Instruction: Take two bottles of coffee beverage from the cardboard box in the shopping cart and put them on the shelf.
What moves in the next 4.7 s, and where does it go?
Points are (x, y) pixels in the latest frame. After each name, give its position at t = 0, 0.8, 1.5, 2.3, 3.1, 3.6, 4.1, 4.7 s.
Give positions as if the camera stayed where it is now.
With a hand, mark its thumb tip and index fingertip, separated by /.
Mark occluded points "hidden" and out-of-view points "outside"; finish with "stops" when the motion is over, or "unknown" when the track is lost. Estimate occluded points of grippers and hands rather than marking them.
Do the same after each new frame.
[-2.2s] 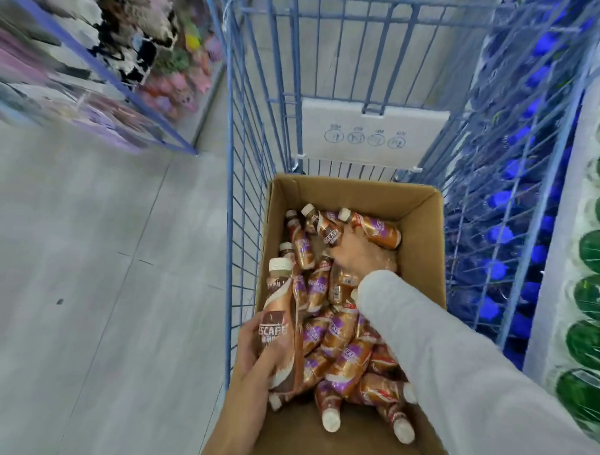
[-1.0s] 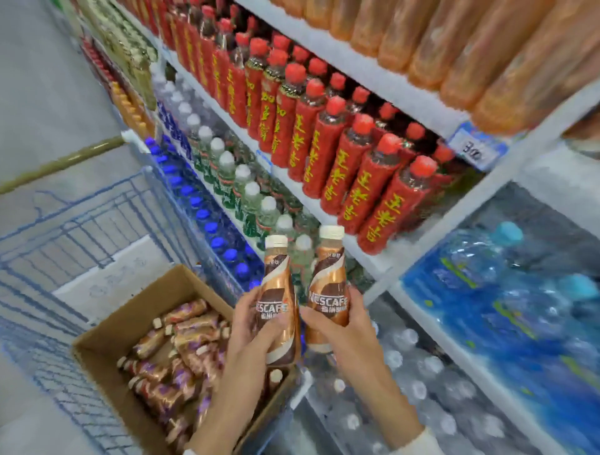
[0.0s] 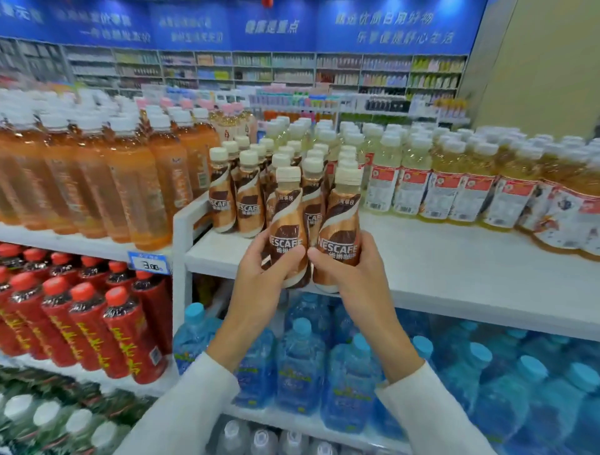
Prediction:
brown-label Nescafe coffee bottle: (288, 228) (303, 224) (210, 208) (207, 203) stops
brown-label Nescafe coffee bottle: (338, 230) (340, 228) (244, 212) (240, 207) (240, 207) (236, 212) stops
left hand: (299, 249)/(292, 229) (312, 259)/(291, 227) (221, 239)/(198, 220) (218, 231)/(196, 220) (219, 231)/(195, 221) (208, 273)/(192, 260) outside outside
right hand: (310, 252)/(331, 229) (324, 262)/(359, 232) (233, 239)/(258, 216) (229, 234)/(258, 211) (228, 234)/(259, 211) (228, 277)/(236, 247) outside outside

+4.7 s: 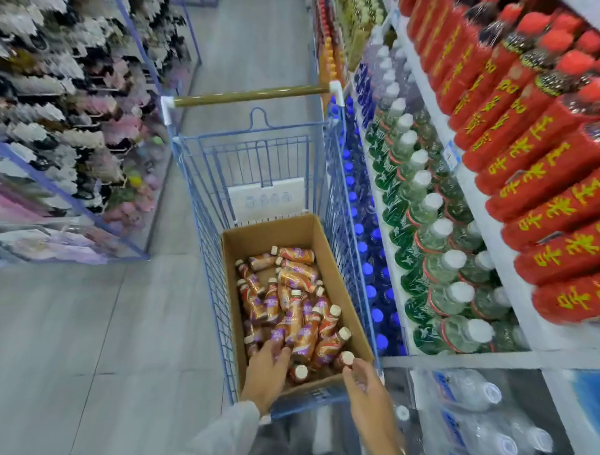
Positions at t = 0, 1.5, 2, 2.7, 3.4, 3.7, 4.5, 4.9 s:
purple-label Nescafe coffee bottle: (293, 319) (257, 320) (295, 295) outside hidden hidden hidden hidden
purple-label Nescafe coffee bottle: (307, 338) (304, 325) (331, 301) hidden hidden hidden hidden hidden
left hand: (286, 344)/(283, 341) (269, 321)/(248, 329) (302, 308)/(295, 294) outside unknown
right hand: (342, 367)/(346, 359) (294, 334)/(317, 337) (320, 301)/(325, 308) outside unknown

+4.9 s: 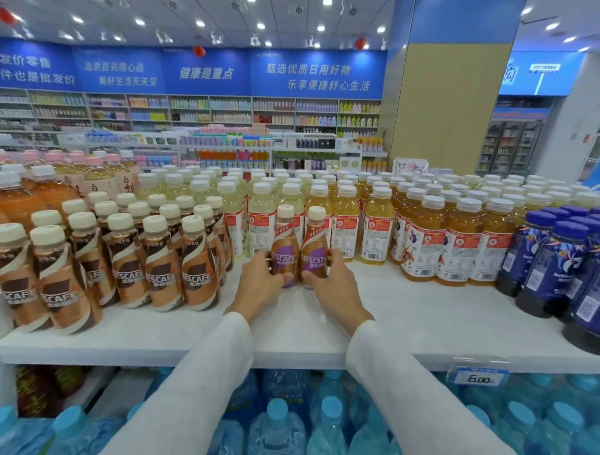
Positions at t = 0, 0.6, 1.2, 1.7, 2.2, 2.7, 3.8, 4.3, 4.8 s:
left hand: (294, 279)/(280, 255) (288, 270)/(273, 248) (291, 272)/(271, 252) (249, 339)/(236, 314) outside unknown
right hand: (303, 273)/(319, 251) (297, 265)/(315, 244) (296, 275)/(313, 253) (295, 344)/(304, 309) outside outside outside outside outside

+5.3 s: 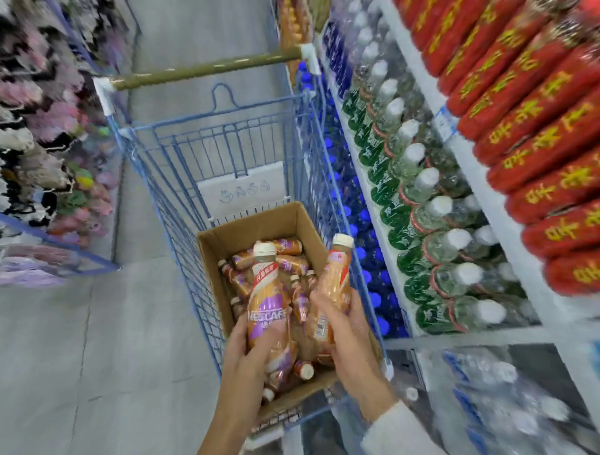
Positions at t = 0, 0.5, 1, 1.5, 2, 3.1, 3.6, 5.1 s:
purple-label Nescafe coffee bottle: (267, 305) outside hidden hidden hidden hidden hidden hidden
purple-label Nescafe coffee bottle: (332, 293) outside hidden hidden hidden hidden hidden hidden
left hand: (282, 327)/(273, 306) outside unknown
right hand: (313, 297)/(333, 279) outside unknown

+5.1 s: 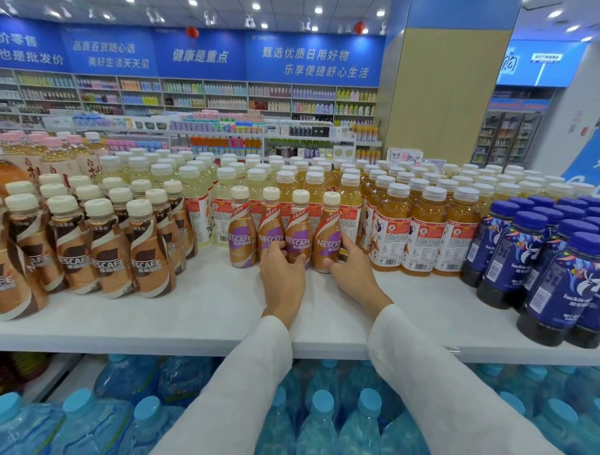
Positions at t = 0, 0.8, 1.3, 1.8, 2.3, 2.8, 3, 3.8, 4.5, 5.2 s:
left hand: (304, 252)/(285, 242) (218, 401)/(215, 378) outside unknown
right hand: (324, 262)/(334, 231) (287, 398)/(281, 362) outside outside outside outside outside outside unknown

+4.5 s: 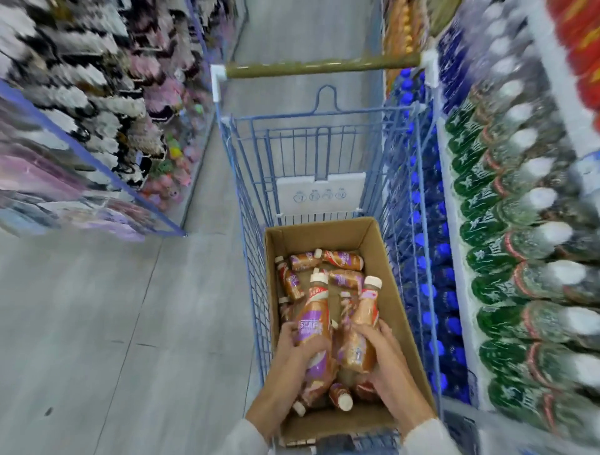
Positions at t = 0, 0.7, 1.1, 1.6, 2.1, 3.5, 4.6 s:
purple-label Nescafe coffee bottle: (315, 325) outside hidden hidden hidden hidden hidden
purple-label Nescafe coffee bottle: (362, 326) outside hidden hidden hidden hidden hidden
left hand: (333, 349)/(313, 327) outside unknown
right hand: (348, 330)/(361, 314) outside unknown

